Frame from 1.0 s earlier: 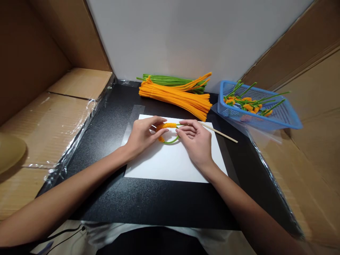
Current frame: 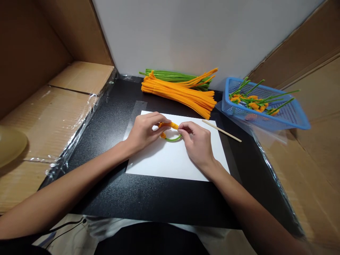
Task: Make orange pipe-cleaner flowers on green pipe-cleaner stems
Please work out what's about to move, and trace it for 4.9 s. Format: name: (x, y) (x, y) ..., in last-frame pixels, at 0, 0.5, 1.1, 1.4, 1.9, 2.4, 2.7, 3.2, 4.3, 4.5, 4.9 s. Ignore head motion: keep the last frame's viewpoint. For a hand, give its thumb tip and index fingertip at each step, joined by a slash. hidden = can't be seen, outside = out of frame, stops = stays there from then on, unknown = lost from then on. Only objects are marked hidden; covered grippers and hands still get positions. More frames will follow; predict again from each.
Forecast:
orange pipe-cleaner flower with green stem: (172, 127) (173, 120) (178, 131) (180, 129) (177, 122) (180, 116) (175, 123) (170, 127) (167, 128) (166, 128) (164, 126)
left hand: (170, 126)/(171, 125) (177, 132)/(168, 123) (182, 138)/(175, 126) (175, 127)/(174, 126) (168, 120)/(167, 122) (145, 104)/(143, 106) (148, 107)/(148, 104) (167, 129)/(160, 130) (170, 133)/(174, 121) (172, 131)/(171, 127) (168, 127)/(168, 125)
right hand: (184, 128)/(179, 130) (179, 129)/(179, 120) (179, 132)/(177, 129) (180, 130)/(179, 128) (189, 120)/(185, 127) (197, 115)/(195, 126) (191, 120)/(188, 129) (181, 127)/(178, 128) (184, 129)/(179, 130) (184, 130)/(176, 128) (179, 134)/(173, 134)

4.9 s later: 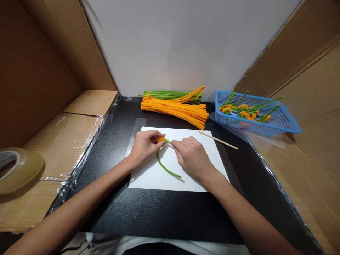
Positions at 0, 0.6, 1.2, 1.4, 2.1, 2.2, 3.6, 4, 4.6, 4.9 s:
orange pipe-cleaner flower with green stem: (161, 140) (161, 141) (157, 144) (155, 149) (152, 147) (152, 147) (165, 147) (167, 144) stops
left hand: (165, 141)/(165, 138) (169, 136)/(167, 138) (164, 130)/(162, 140) (169, 131)/(158, 148) (164, 129)/(152, 144) (164, 129)/(152, 144) (166, 133)/(164, 136) (171, 138)/(168, 143) (173, 147)/(172, 144) (172, 144)/(170, 138)
right hand: (176, 147)/(171, 147) (170, 151)/(164, 150) (173, 145)/(169, 146) (172, 146)/(167, 148) (167, 153)/(160, 154) (166, 155)/(159, 157) (172, 148)/(172, 152) (174, 145)/(174, 150) (176, 143)/(175, 147) (175, 143)/(175, 145)

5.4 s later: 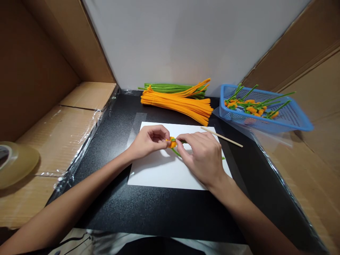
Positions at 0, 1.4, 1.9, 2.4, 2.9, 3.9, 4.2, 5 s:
orange pipe-cleaner flower with green stem: (172, 143) (171, 141) (171, 142) (165, 145) (157, 151) (157, 144) (166, 138) (171, 138)
left hand: (173, 145)/(169, 141) (175, 146)/(172, 140) (174, 140)/(171, 137) (172, 131)/(170, 140) (167, 125)/(159, 153) (164, 122)/(159, 141) (173, 135)/(170, 129) (177, 139)/(175, 136)
right hand: (178, 140)/(177, 142) (177, 142)/(176, 143) (179, 143)/(176, 145) (175, 144)/(172, 145) (168, 152)/(164, 154) (163, 154)/(162, 151) (173, 146)/(173, 149) (174, 145)/(181, 146)

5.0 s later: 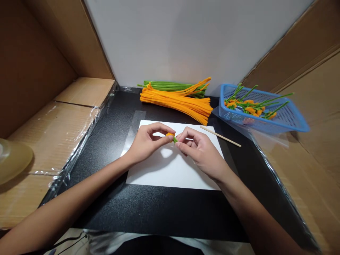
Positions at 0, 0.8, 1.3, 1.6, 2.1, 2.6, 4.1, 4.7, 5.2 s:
orange pipe-cleaner flower with green stem: (171, 137) (170, 142) (170, 143) (170, 142) (169, 137) (163, 151) (156, 157) (155, 155) (159, 154)
left hand: (177, 138)/(175, 135) (174, 136)/(173, 134) (177, 134)/(170, 146) (177, 133)/(169, 147) (175, 137)/(174, 138) (175, 134)/(167, 147) (173, 136)/(155, 153) (167, 126)/(157, 153) (168, 129)/(163, 149)
right hand: (174, 143)/(181, 145) (176, 146)/(179, 149) (173, 145)/(177, 149) (173, 145)/(180, 149) (171, 143)/(170, 144) (170, 149)/(168, 155) (164, 156)/(161, 158) (165, 155)/(161, 155) (163, 157)/(161, 157)

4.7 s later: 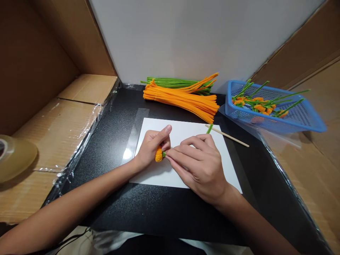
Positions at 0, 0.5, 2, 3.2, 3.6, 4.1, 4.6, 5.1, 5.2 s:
orange pipe-cleaner flower with green stem: (160, 154) (163, 153) (174, 139) (179, 137) (177, 135) (177, 135) (176, 137) (178, 140) (180, 138)
left hand: (172, 124)/(161, 152) (174, 128)/(167, 148) (177, 127)/(176, 136) (181, 138)/(176, 137) (181, 140)/(176, 137) (180, 142)/(179, 144) (183, 143)/(179, 132) (181, 135)/(176, 134) (179, 135)/(177, 135)
right hand: (170, 154)/(166, 155) (168, 156)/(166, 156) (181, 134)/(181, 134) (181, 137)/(175, 125) (183, 130)/(180, 134) (181, 133)/(177, 138) (179, 134)/(178, 139) (180, 137)/(177, 134) (179, 138)/(178, 134)

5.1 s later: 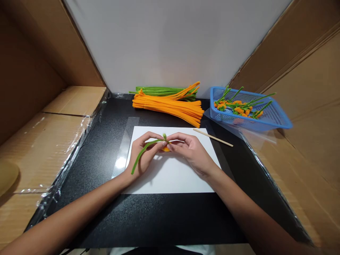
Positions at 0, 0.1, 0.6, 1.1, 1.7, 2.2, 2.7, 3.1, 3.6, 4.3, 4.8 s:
orange pipe-cleaner flower with green stem: (166, 147) (168, 144) (174, 139) (172, 139) (168, 143) (165, 143) (167, 143) (166, 145) (163, 146) (164, 146) (165, 149)
left hand: (168, 142)/(164, 141) (167, 142)/(165, 142) (159, 139)/(163, 126) (165, 145)/(169, 141) (168, 148)/(169, 143) (164, 145)/(168, 139) (166, 145)/(167, 141) (168, 142)/(165, 140) (167, 143)/(157, 136) (168, 150)/(166, 143) (158, 148)/(163, 147)
right hand: (166, 145)/(165, 141) (166, 146)/(167, 141) (171, 139)/(172, 137) (170, 141)/(169, 135) (171, 140)/(166, 136) (169, 141)/(166, 136) (168, 141)/(166, 136) (169, 142)/(165, 141) (170, 144)/(163, 144) (170, 147)/(163, 146) (166, 148)/(161, 149)

